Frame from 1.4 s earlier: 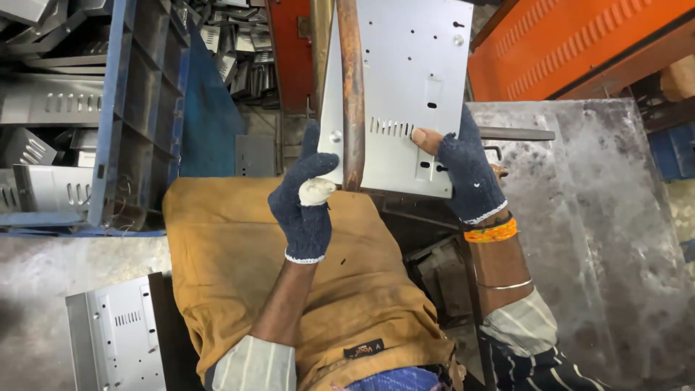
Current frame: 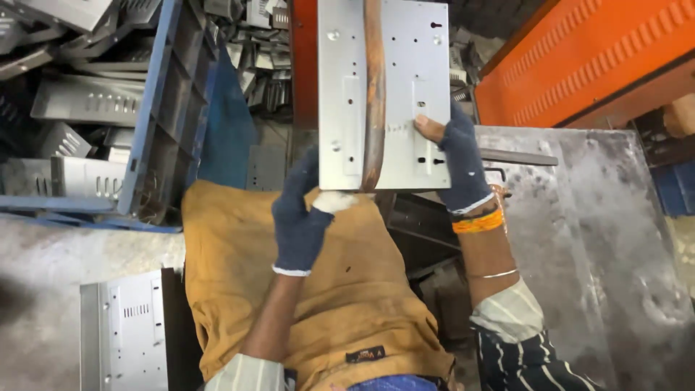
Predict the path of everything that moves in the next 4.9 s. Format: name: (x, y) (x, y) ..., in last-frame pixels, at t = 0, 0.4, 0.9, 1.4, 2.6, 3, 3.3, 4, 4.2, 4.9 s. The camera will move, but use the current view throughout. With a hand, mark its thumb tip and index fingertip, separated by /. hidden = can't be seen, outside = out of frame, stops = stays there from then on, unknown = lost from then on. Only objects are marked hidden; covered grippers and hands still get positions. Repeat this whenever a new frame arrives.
perforated silver sheet-metal chassis: (384, 96) (364, 99) (363, 93) (383, 195) (425, 141) (426, 136) (427, 181) (305, 140) (303, 126) (315, 120)
left hand: (336, 196)/(312, 151) (307, 192)/(280, 148) (290, 183)/(271, 143) (334, 158)/(324, 134) (361, 191)/(345, 124) (352, 153)/(338, 111) (296, 173)/(307, 147) (342, 138)/(319, 129) (344, 136)/(319, 126) (345, 135)/(325, 128)
right hand: (415, 119)/(410, 96) (399, 125)/(396, 97) (386, 110)/(383, 90) (413, 159)/(420, 160) (389, 147)/(414, 165) (389, 134)/(403, 144) (389, 172)/(411, 189) (374, 188)/(394, 124) (367, 180)/(391, 115) (376, 174)/(393, 121)

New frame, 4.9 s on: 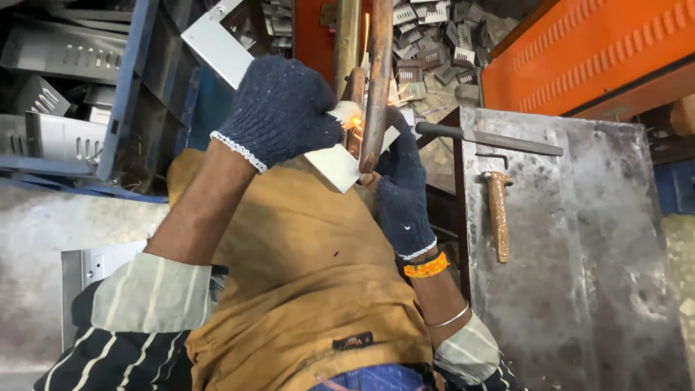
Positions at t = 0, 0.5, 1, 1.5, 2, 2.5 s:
perforated silver sheet-metal chassis: (299, 103) (297, 98) (428, 247) (588, 219) (504, 219) (504, 219)
perforated silver sheet-metal chassis: (91, 269) (91, 269) (91, 269) (91, 269) (91, 269) (34, 344)
left hand: (336, 121)/(314, 111) (343, 119)/(320, 108) (482, 275)/(473, 259) (384, 211)/(385, 201) (128, 287)/(86, 291) (114, 312)/(78, 309)
right hand: (367, 165)/(388, 108) (395, 139)/(396, 104) (527, 206)/(502, 220) (534, 209)/(556, 198) (318, 204)/(308, 183) (182, 289)/(141, 265)

